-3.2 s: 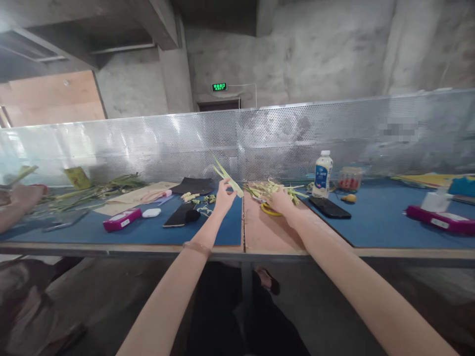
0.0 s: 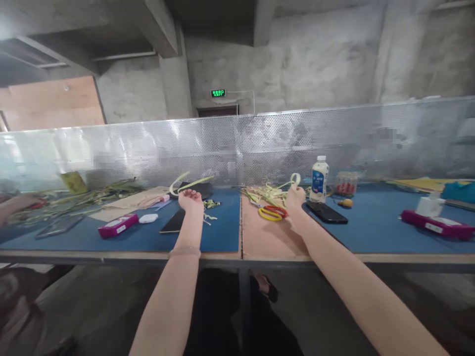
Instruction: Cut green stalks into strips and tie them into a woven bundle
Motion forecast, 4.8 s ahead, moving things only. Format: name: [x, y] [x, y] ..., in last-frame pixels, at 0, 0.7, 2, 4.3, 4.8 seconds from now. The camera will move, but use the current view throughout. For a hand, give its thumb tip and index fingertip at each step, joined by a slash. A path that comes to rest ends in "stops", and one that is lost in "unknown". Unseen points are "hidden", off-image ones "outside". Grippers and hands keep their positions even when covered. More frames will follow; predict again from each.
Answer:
long pale green leaf stalk: [183, 185] [238, 200] [243, 202] [242, 197] [244, 200]
curled pale green leaf strip: [295, 180] [257, 182] hidden hidden hidden
left hand: [204, 183]/[206, 184] [245, 206]/[246, 209] [251, 204]/[254, 206] [252, 201]/[256, 203] [246, 199]/[250, 201]
right hand: [279, 183]/[279, 182] [261, 194]/[261, 196] unknown

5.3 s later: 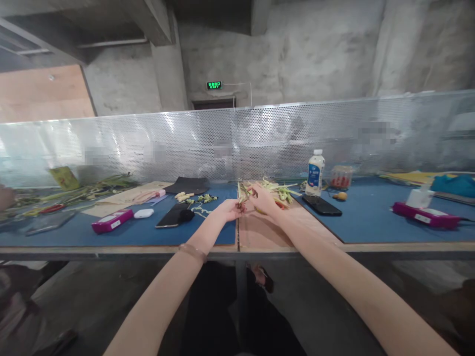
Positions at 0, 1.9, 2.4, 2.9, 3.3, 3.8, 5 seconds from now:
right hand: [247, 192]/[247, 189] [241, 204]/[240, 200] [240, 202]/[240, 200] [241, 201]/[241, 199] [241, 201]/[242, 199] [241, 201]/[241, 199] [246, 191]/[247, 190]

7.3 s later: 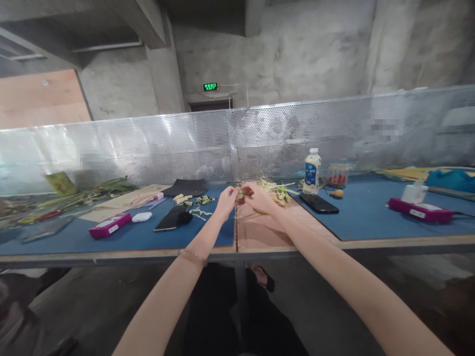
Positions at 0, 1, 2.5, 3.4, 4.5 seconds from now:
right hand: [240, 194]/[240, 190] [242, 188]/[243, 190] [245, 187]/[245, 191] stops

